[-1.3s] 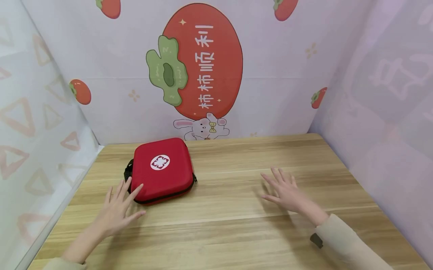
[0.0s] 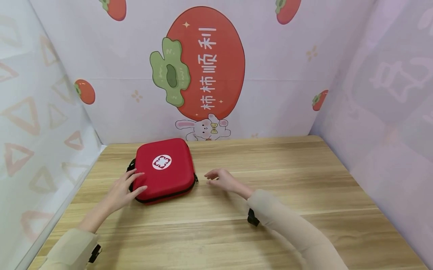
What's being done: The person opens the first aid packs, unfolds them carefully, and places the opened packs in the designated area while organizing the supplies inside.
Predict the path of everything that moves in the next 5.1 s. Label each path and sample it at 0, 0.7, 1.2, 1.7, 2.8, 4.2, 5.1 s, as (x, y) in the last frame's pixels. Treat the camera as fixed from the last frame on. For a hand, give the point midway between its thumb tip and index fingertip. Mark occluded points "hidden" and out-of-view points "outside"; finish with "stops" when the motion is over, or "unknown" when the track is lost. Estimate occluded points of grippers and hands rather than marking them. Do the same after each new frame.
red zippered first aid case: (164, 170) (164, 169) (165, 170) (173, 173) (186, 177) (200, 176) (211, 179)
left hand: (143, 182) (149, 189) (150, 190) (161, 201) (178, 209) (205, 205) (190, 198)
right hand: (206, 180) (198, 182) (198, 184) (209, 180) (226, 194) (216, 219) (253, 200)

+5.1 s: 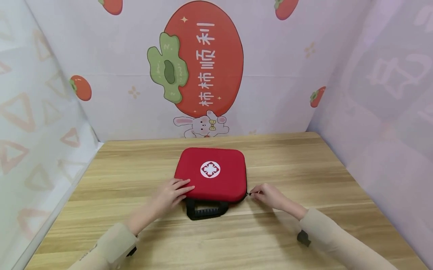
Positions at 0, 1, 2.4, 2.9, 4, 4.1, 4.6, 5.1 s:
red zippered first aid case: (210, 175) (210, 188) (212, 184) (214, 180) (216, 178) (215, 178) (211, 179) (205, 184)
left hand: (190, 194) (209, 225) (213, 217) (218, 212) (195, 195) (193, 197) (194, 210) (207, 219)
right hand: (252, 197) (252, 174) (246, 207) (227, 227) (238, 219) (241, 215) (252, 198) (251, 182)

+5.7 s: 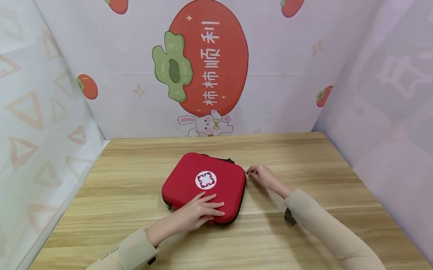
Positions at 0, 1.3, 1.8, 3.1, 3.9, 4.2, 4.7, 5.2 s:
red zippered first aid case: (205, 187) (206, 185) (206, 185) (206, 185) (210, 183) (213, 183) (216, 184) (218, 185)
left hand: (219, 219) (221, 213) (220, 214) (191, 213) (191, 203) (191, 197) (194, 191) (196, 188)
right hand: (249, 175) (230, 232) (227, 232) (235, 167) (241, 173) (245, 180) (248, 192) (249, 198)

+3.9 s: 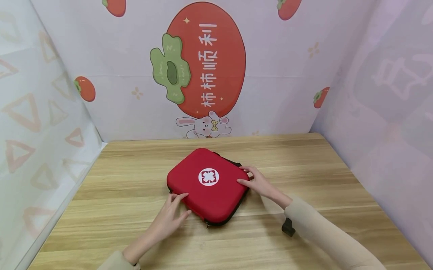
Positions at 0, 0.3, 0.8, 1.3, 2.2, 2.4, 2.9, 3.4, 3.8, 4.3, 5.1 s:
left hand: (189, 205) (189, 199) (192, 192) (194, 189) (207, 213) (208, 214) (208, 215) (209, 214) (208, 212) (207, 208) (204, 202)
right hand: (239, 174) (243, 181) (246, 193) (247, 199) (247, 179) (246, 179) (244, 180) (243, 181) (243, 176) (239, 170) (234, 163)

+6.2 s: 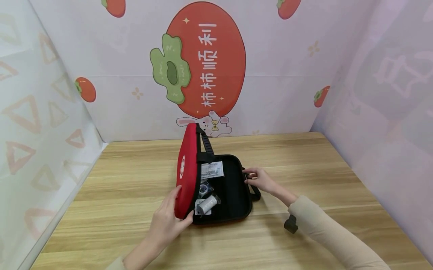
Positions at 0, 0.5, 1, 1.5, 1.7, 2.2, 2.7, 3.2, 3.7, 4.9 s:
red zippered first aid case: (211, 181) (196, 183) (188, 185) (192, 188) (196, 190) (204, 193) (212, 196) (219, 199) stops
left hand: (185, 200) (158, 189) (128, 176) (120, 185) (123, 189) (131, 198) (140, 207) (148, 213) (145, 196) (223, 178)
right hand: (244, 177) (243, 180) (243, 182) (251, 183) (255, 184) (265, 185) (272, 187) (280, 189) stops

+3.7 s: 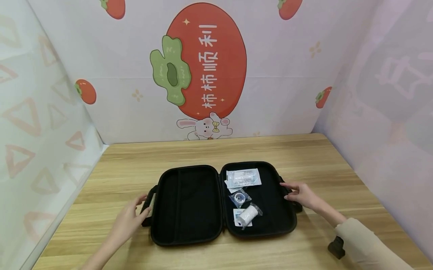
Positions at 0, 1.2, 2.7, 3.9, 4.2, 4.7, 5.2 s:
teal and white flat medical packet: (244, 178) (244, 178) (244, 178) (240, 167) (235, 167) (221, 166) (202, 169)
left hand: (148, 202) (227, 182) (243, 181) (234, 167) (227, 167) (213, 168) (194, 172)

